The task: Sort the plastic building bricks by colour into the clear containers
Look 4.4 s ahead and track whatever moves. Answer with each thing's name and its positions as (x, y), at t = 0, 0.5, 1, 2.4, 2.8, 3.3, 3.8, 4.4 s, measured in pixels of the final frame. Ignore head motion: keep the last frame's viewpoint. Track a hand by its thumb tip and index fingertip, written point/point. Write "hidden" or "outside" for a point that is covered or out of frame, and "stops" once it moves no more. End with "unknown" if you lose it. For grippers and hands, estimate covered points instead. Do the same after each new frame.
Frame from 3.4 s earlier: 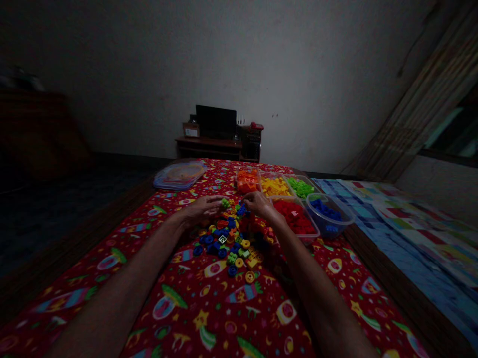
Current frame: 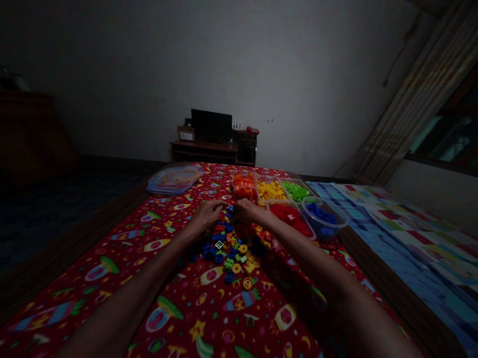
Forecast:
left hand: (222, 207)/(229, 206) (220, 205)/(226, 204) (218, 205)/(224, 204) (218, 211)/(224, 213) stops

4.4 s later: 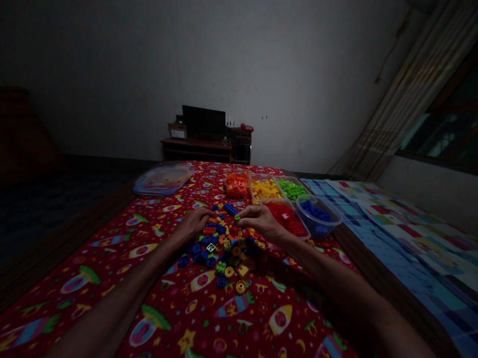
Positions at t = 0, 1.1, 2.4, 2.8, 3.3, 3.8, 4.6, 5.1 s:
small green brick: (238, 219) (234, 228) (242, 227) (243, 229) (241, 231) hidden hidden hidden
right hand: (237, 224)/(236, 222) (234, 229)/(230, 224) (242, 220)/(234, 229) (245, 225)/(241, 228) (242, 225)/(238, 231) (285, 187)/(279, 187) (293, 191)/(289, 184) (295, 183)/(289, 178)

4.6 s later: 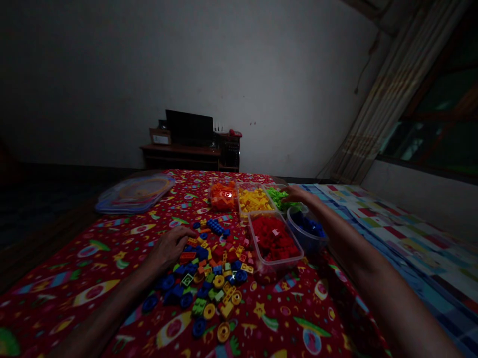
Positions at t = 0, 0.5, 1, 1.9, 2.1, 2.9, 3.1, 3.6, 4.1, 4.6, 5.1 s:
small green brick: hidden hidden hidden hidden hidden hidden hidden hidden (176, 238) (175, 243) (174, 249)
left hand: (188, 236)/(195, 238) (188, 237)/(195, 238) (187, 234)/(195, 234) (179, 274)/(179, 272) (181, 263)/(179, 266) (160, 241)/(171, 238) (175, 250)/(179, 252) (184, 256)/(185, 254) (181, 244)/(183, 245) (188, 285)/(188, 279) (198, 252)/(180, 267)
right hand: (284, 201)/(279, 194) (286, 193)/(279, 188) (249, 207)/(241, 208) (211, 279)/(212, 275) (212, 280)/(212, 275) (204, 258)/(204, 265) (198, 261)/(194, 260) (202, 248)/(200, 247) (210, 235)/(211, 247) (207, 277)/(209, 270) (213, 261)/(215, 266)

